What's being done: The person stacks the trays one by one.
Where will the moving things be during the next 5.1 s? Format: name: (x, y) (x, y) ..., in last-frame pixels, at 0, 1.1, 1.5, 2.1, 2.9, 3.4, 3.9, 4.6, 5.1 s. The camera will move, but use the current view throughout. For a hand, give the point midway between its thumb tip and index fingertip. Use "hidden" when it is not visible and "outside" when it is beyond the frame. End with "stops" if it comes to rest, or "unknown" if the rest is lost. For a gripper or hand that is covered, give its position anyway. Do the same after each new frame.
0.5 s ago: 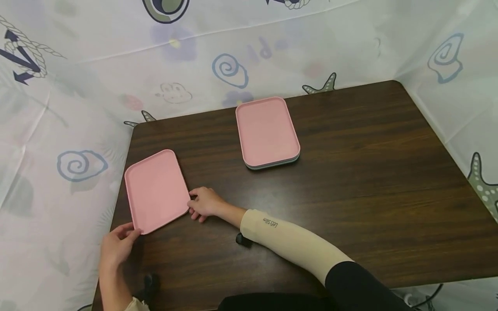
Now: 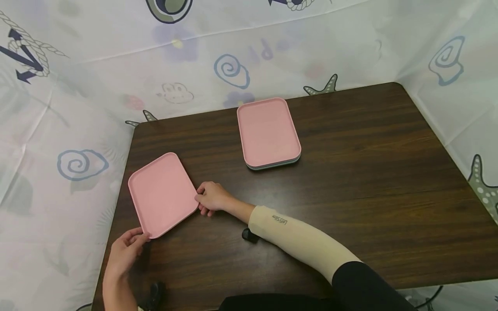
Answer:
pink tray: (163, 194) (195, 185) (228, 179) (273, 180) (279, 173) (276, 165) (273, 158) (271, 145) (269, 139)
left hand: (142, 229) (178, 227) (205, 221) (242, 216) (248, 206) (243, 196) (242, 187) (240, 172) (238, 164)
right hand: (190, 197) (230, 191) (261, 192) (303, 203) (308, 195) (303, 186) (300, 178) (295, 163) (293, 155)

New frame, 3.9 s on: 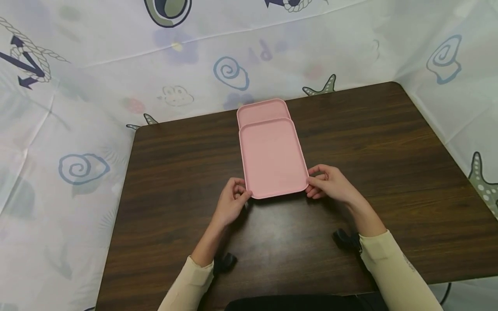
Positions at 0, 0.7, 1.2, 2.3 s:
pink tray: (273, 158) (271, 146) (269, 139) (267, 133)
left hand: (243, 188) (240, 173) (238, 165) (238, 160)
right hand: (300, 178) (295, 163) (293, 155) (292, 147)

